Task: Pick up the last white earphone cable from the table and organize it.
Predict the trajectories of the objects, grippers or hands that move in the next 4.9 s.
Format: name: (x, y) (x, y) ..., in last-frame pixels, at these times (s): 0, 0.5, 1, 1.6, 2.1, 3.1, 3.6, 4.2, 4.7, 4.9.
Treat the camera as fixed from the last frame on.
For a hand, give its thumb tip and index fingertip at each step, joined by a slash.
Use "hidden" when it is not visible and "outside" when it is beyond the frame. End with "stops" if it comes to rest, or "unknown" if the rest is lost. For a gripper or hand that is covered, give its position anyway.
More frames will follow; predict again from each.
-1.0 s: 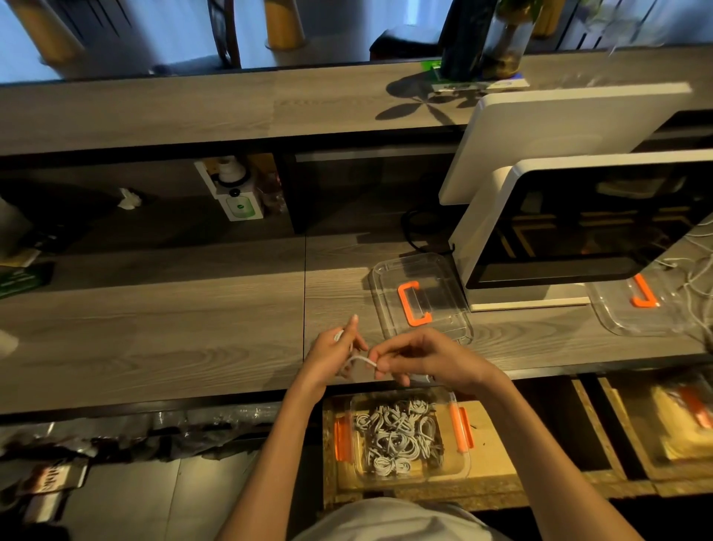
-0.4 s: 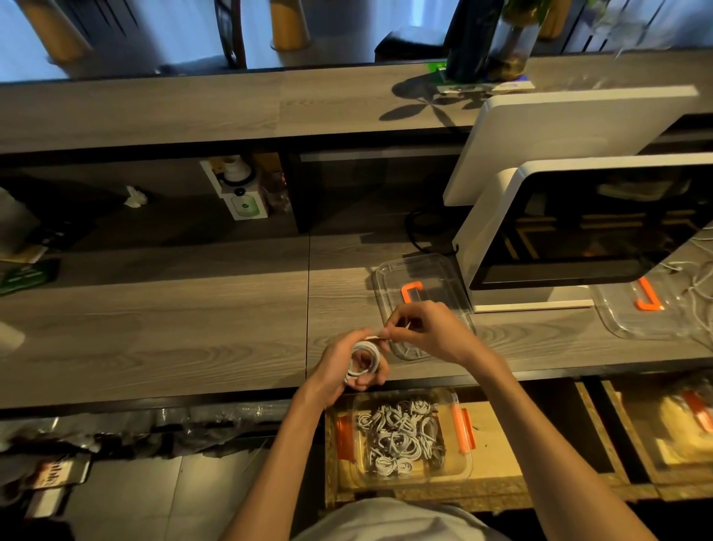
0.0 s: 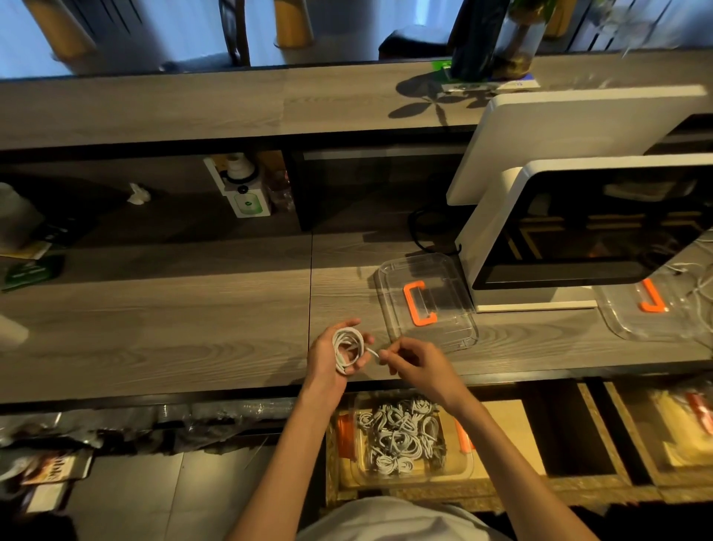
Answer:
white earphone cable: (349, 348) (349, 350) (370, 350) (379, 372) (380, 363) (368, 346) (373, 352) (363, 359) (366, 359) (371, 369)
left hand: (342, 328)/(360, 326) (335, 319)/(371, 333) (366, 317)/(385, 352) (399, 334)/(409, 358) (397, 345)/(389, 338) (371, 330)/(383, 333) (364, 316)/(388, 337) (348, 323)/(372, 351) (352, 330)/(379, 350) (355, 340)/(380, 357)
right hand: (381, 354)/(382, 363) (400, 354)/(401, 368) (381, 350)/(376, 353) (383, 341)/(390, 340) (388, 331)/(392, 339) (385, 340)/(388, 337) (382, 343)/(382, 337) (373, 359)/(366, 351) (377, 360)/(375, 355) (382, 368)/(378, 366)

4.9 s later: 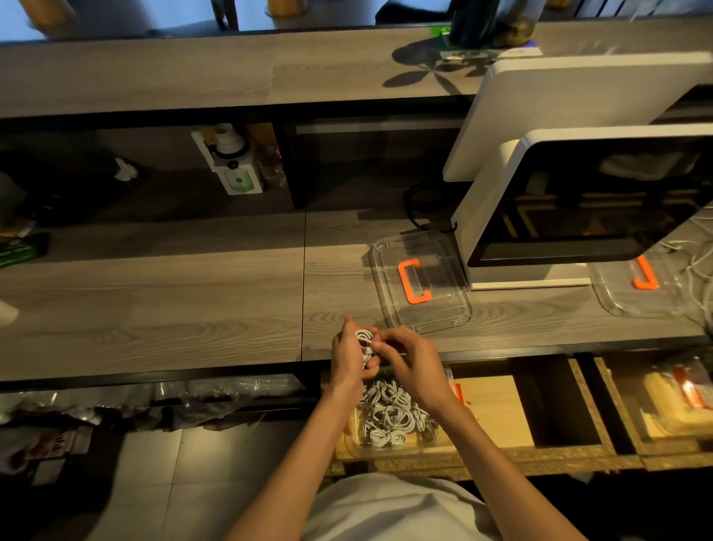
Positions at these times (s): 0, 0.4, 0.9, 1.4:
white earphone cable: (364, 346) (378, 379) (365, 410) (363, 422)
left hand: (349, 318)/(374, 334) (377, 351)/(379, 361) (360, 414)/(359, 400) (347, 453)/(362, 451)
right hand: (376, 345)/(372, 343) (389, 378)/(388, 377) (382, 412)/(377, 411) (414, 445)/(407, 444)

